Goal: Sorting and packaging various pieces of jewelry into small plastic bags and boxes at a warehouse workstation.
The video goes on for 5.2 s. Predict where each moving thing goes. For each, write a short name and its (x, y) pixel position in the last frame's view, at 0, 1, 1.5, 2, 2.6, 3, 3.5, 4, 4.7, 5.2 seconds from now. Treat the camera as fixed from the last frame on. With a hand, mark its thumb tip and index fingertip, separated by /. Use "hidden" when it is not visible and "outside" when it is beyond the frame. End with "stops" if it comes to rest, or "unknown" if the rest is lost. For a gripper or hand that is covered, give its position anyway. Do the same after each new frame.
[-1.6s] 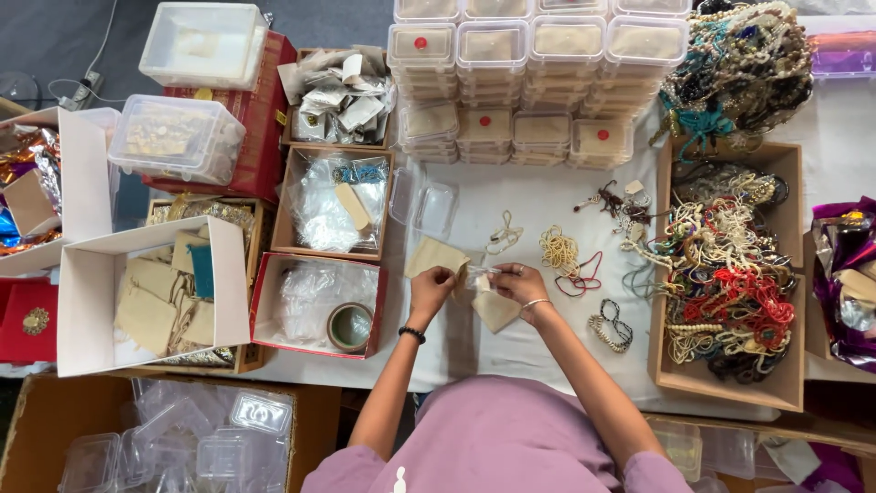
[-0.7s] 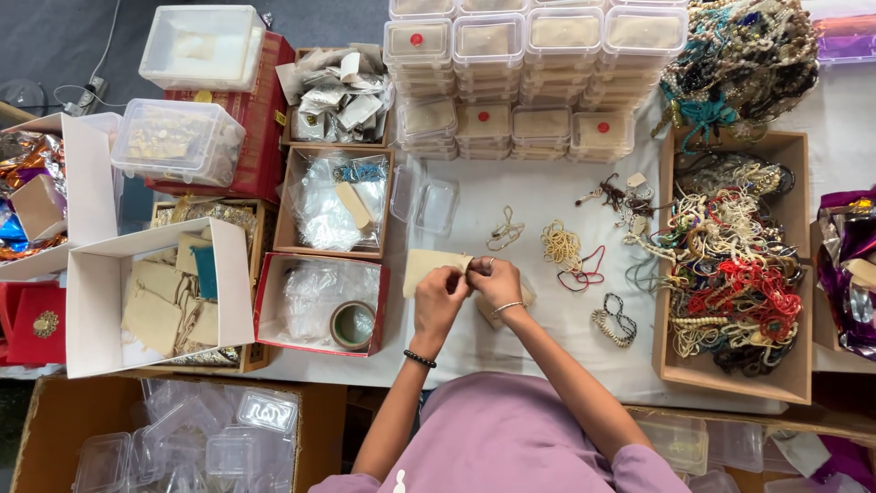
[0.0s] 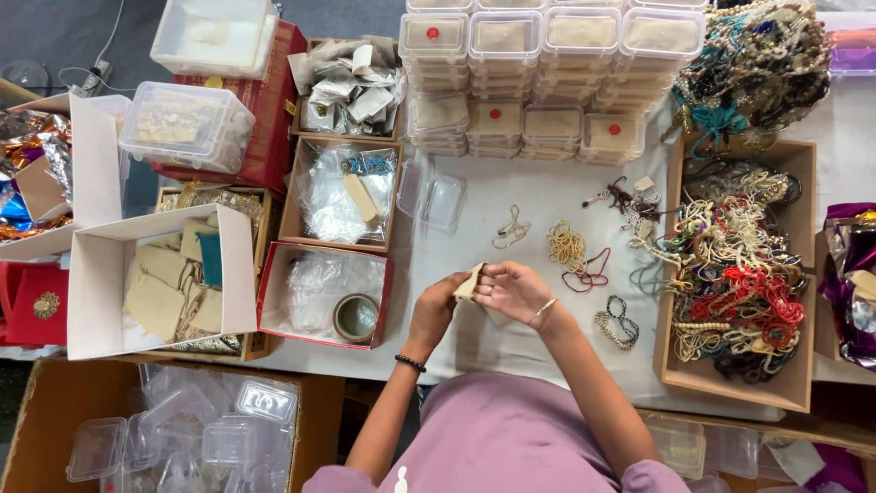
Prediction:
beige cloth drawstring pouch: (467, 285) (460, 275) (458, 274) (496, 236) (447, 265) (448, 269) (457, 263) (457, 266) stops
clear hinged plastic box: (431, 197) (431, 197) (431, 197) (443, 216) (442, 253) (444, 256) (452, 250) (455, 253) (455, 256) (453, 269)
left hand: (457, 293)/(467, 273) (446, 279)/(439, 275) (450, 276)/(444, 279) (459, 247)/(455, 248) (438, 283)/(428, 277) (438, 290)/(433, 263) (440, 293)/(441, 260) (459, 302)/(458, 262) (465, 310)/(461, 269) (464, 311)/(455, 278)
right hand: (494, 268)/(485, 269) (475, 280)/(483, 267) (465, 290)/(458, 274) (505, 239)/(508, 228) (464, 265)/(452, 262) (454, 259)/(452, 250) (464, 264)/(467, 258) (473, 260)/(475, 247) (480, 272)/(471, 252) (497, 279)/(463, 264)

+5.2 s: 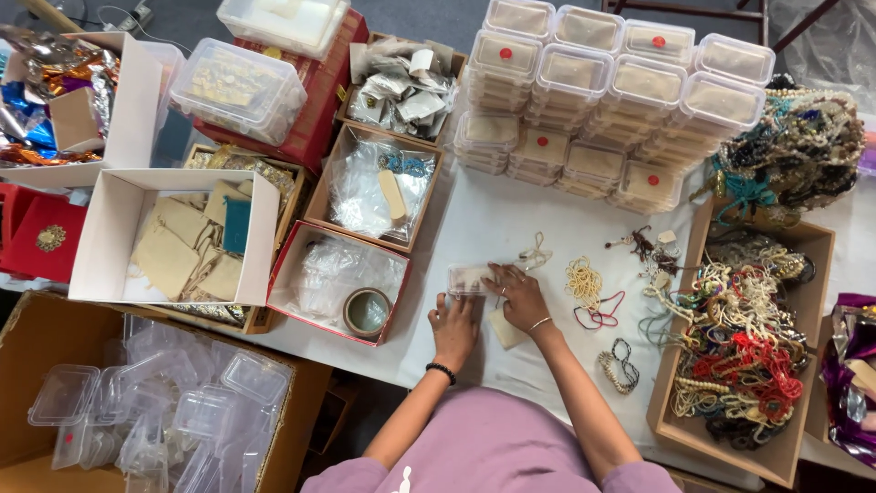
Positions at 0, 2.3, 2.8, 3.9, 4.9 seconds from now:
beige cloth drawstring pouch: (508, 327) (510, 322) (506, 304) (518, 303) (516, 299)
clear hinged plastic box: (469, 281) (529, 140) stops
left hand: (473, 325)/(471, 291) (364, 480)/(362, 476) (475, 301)/(473, 316) (501, 323)/(504, 319) (493, 329)/(503, 318)
right hand: (512, 300)/(483, 279) (522, 321)/(533, 313) (522, 345)/(521, 329) (517, 330)/(509, 326) (507, 319)/(507, 309)

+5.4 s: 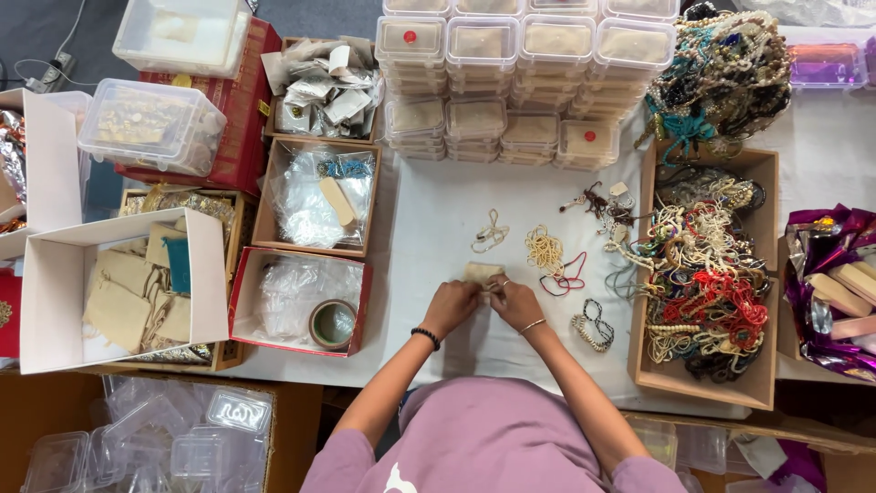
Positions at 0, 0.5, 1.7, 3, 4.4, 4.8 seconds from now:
beige cloth drawstring pouch: (483, 275) (484, 277) (484, 277) (455, 314) (470, 310) (490, 297)
left hand: (477, 296)/(476, 291) (472, 280)/(473, 274) (471, 288)/(477, 267) (424, 330)/(431, 326) (162, 435)/(101, 451) outside/(211, 482)
right hand: (487, 296)/(487, 283) (487, 299)/(483, 289) (481, 292)/(488, 270) (470, 310)/(466, 301) (478, 313)/(486, 302) (491, 303)/(499, 291)

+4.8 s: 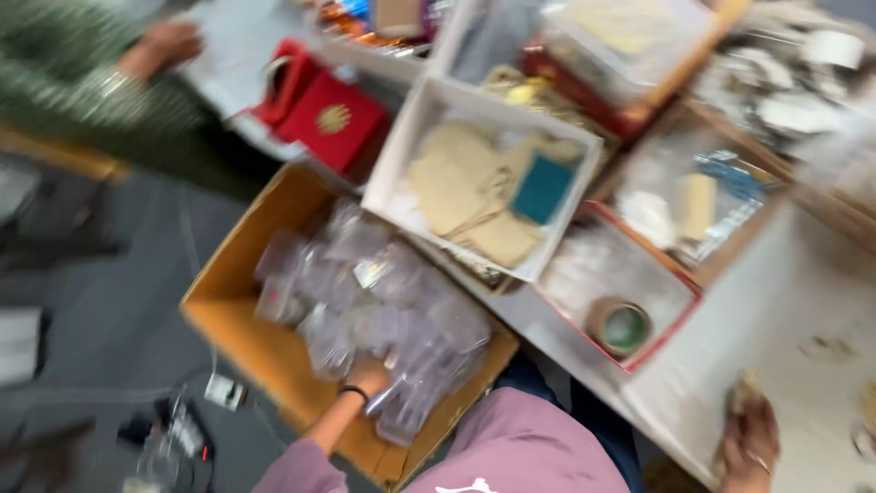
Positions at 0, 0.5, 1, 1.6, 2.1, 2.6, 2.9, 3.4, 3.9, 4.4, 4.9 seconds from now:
beige cloth drawstring pouch: (746, 394) (764, 394) (760, 393) (756, 389) (751, 383) (711, 372) (734, 376) (740, 391) (755, 404) (722, 383) (758, 410)
clear hinged plastic box: hidden hidden hidden hidden hidden hidden hidden hidden hidden (342, 272) (723, 322)
left hand: (382, 372)/(385, 341) (360, 367)/(360, 359) (434, 382)/(462, 364) (396, 311)/(385, 284) (408, 363)/(407, 330) (431, 338)/(455, 321) (463, 341)/(474, 324) (336, 305)/(338, 282) (475, 316)/(460, 297) (368, 287)/(359, 276) (752, 385)/(753, 375)
right hand: (749, 404)/(759, 396) (771, 396)/(775, 388) (762, 396)/(769, 387) (763, 394)/(772, 391) (756, 390)/(768, 390) (719, 386)/(728, 378) (744, 390)/(754, 383) (748, 403)/(759, 399) (763, 416)/(774, 412) (732, 397)/(739, 389) (768, 426)/(768, 411)

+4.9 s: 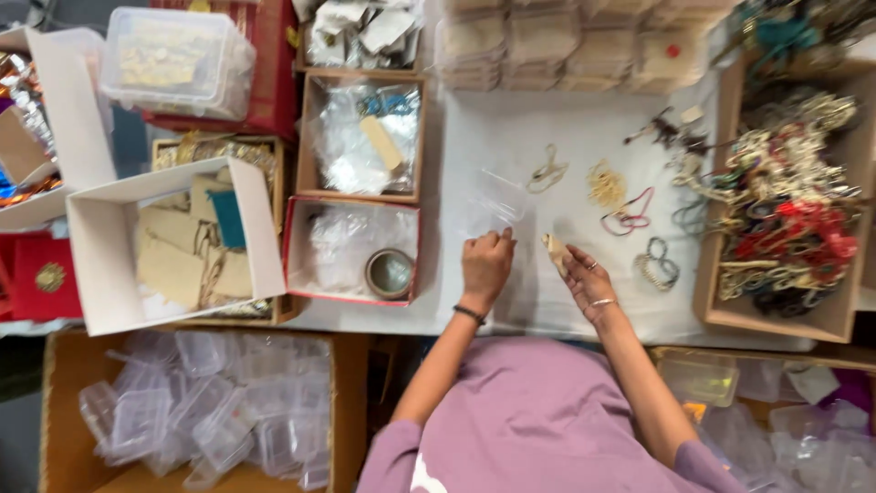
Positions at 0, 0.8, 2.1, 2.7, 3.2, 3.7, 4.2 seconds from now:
beige cloth drawstring pouch: (557, 253) (500, 222) (506, 220) (637, 46) hidden hidden hidden
clear hinged plastic box: (493, 208) (494, 218) (505, 220) (634, 48) (613, 35) stops
white bead necklace: (546, 173) (546, 173) (546, 173) (546, 173) (546, 173) (542, 180) (546, 213)
left hand: (510, 246)/(507, 238) (490, 237)/(489, 215) (485, 242)/(489, 221) (489, 228)/(478, 210) (489, 226)/(479, 210) (505, 170)/(521, 169) (542, 180)/(564, 172)
right hand: (568, 260)/(565, 248) (511, 229)/(515, 215) (521, 244)/(519, 223) (651, 85)/(656, 53) (568, 149)/(562, 131) (553, 180)/(557, 176) (564, 195)/(565, 189)

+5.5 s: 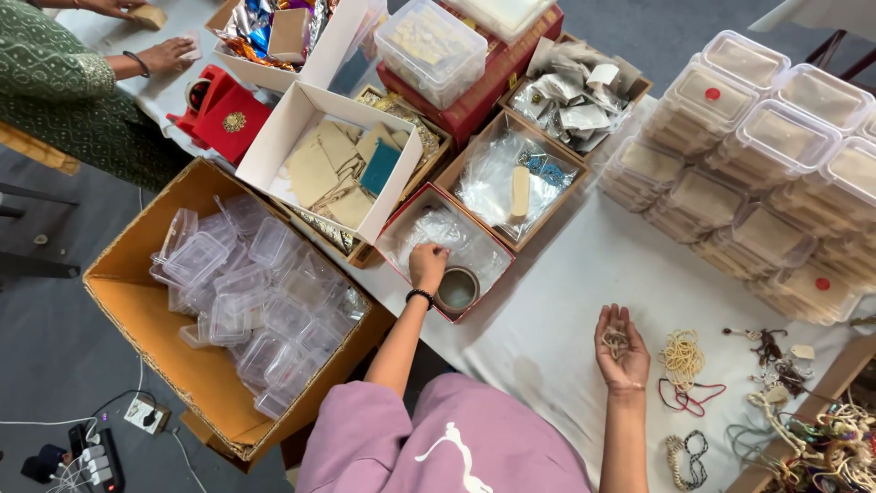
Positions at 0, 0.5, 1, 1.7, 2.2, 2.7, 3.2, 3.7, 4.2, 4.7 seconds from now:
white bead necklace: (616, 341) (619, 353) hidden hidden hidden hidden (630, 338) (626, 353) (620, 355) (619, 361)
small clear plastic bag: hidden (439, 250) (476, 254) (620, 326) (620, 332) (625, 339) (632, 330) (631, 351) (624, 355) (617, 360)
left hand: (449, 249)/(440, 249) (442, 251)/(437, 250) (473, 249)/(473, 244) (624, 329)/(616, 322) (607, 332)/(609, 330) (625, 345)/(623, 340) (629, 362)/(646, 342) (608, 376)/(651, 350) (602, 379)/(638, 354) (606, 386)/(634, 364)
right hand: (635, 324)/(630, 309) (640, 335)/(634, 321) (594, 330)/(584, 322) (610, 328)/(617, 339) (594, 341)/(605, 347) (622, 341)/(628, 341) (619, 339)/(630, 343) (612, 346)/(628, 344) (616, 353)/(623, 354) (608, 359)/(622, 349)

